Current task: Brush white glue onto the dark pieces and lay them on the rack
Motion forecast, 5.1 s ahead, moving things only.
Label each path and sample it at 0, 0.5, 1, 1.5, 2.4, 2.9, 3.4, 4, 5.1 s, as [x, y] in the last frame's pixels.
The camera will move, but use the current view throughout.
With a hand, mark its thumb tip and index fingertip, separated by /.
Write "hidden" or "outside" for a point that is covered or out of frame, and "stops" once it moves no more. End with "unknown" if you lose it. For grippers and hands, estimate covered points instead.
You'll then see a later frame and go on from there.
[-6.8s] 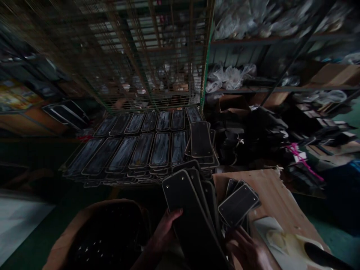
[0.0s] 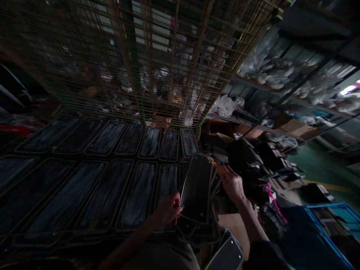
yellow-handled glue brush: [215, 165] [214, 166] [212, 194] [202, 210] [204, 166] [197, 179] [203, 202] [207, 167] [222, 199]
right hand: [219, 171]/[215, 166] [218, 172]/[215, 168] [217, 200]/[211, 195] [212, 210]/[205, 206] [207, 170]/[204, 167] [202, 182]/[198, 180] [214, 202]/[210, 198] [212, 171]/[208, 168] [231, 208]/[228, 202]

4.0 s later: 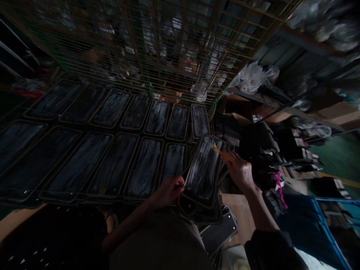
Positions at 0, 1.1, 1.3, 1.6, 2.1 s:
yellow-handled glue brush: [220, 153] [233, 192] [238, 185] [240, 166] [239, 191]
right hand: [225, 159]/[221, 154] [243, 204]/[241, 195] [245, 194]/[243, 187] [243, 173]/[241, 167] [246, 197]/[243, 190]

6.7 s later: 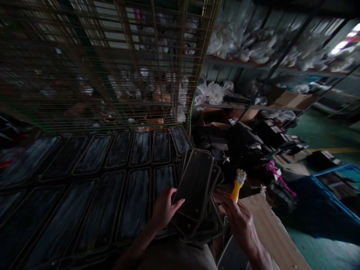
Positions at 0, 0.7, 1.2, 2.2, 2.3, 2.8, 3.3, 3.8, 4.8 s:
yellow-handled glue brush: [237, 188] [210, 159] [203, 190] [204, 158] [200, 165] [191, 201] [202, 156] [196, 194] [211, 164]
left hand: [181, 198]/[178, 192] [175, 201]/[170, 205] [175, 201]/[171, 206] [176, 202]/[175, 204] [175, 202]/[175, 204] [172, 202]/[175, 202] stops
right hand: [225, 206]/[218, 194] [214, 163]/[211, 161] [208, 199]/[205, 195] [207, 161]/[206, 159] [203, 169]/[202, 168] [201, 192]/[198, 194] [208, 156]/[206, 156] [206, 188]/[203, 189] [217, 166]/[215, 165]

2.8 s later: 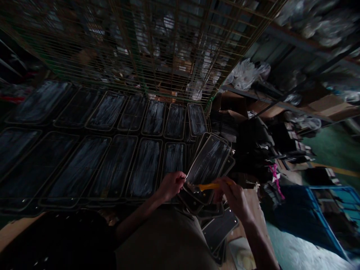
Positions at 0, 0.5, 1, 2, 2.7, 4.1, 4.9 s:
yellow-handled glue brush: [207, 187] [227, 145] [214, 181] [234, 156] [210, 186] [211, 200] [237, 174]
left hand: [185, 180]/[187, 181] [186, 181]/[188, 180] [186, 181]/[188, 181] [188, 181]/[187, 180] [185, 180]/[187, 180] [188, 182]/[190, 183] [191, 184]/[189, 184]
right hand: [222, 182]/[215, 182] [235, 147]/[230, 146] [227, 179]/[221, 179] [242, 160]/[238, 158] [224, 194]/[217, 191] [226, 202]/[218, 201] [247, 186]/[244, 180]

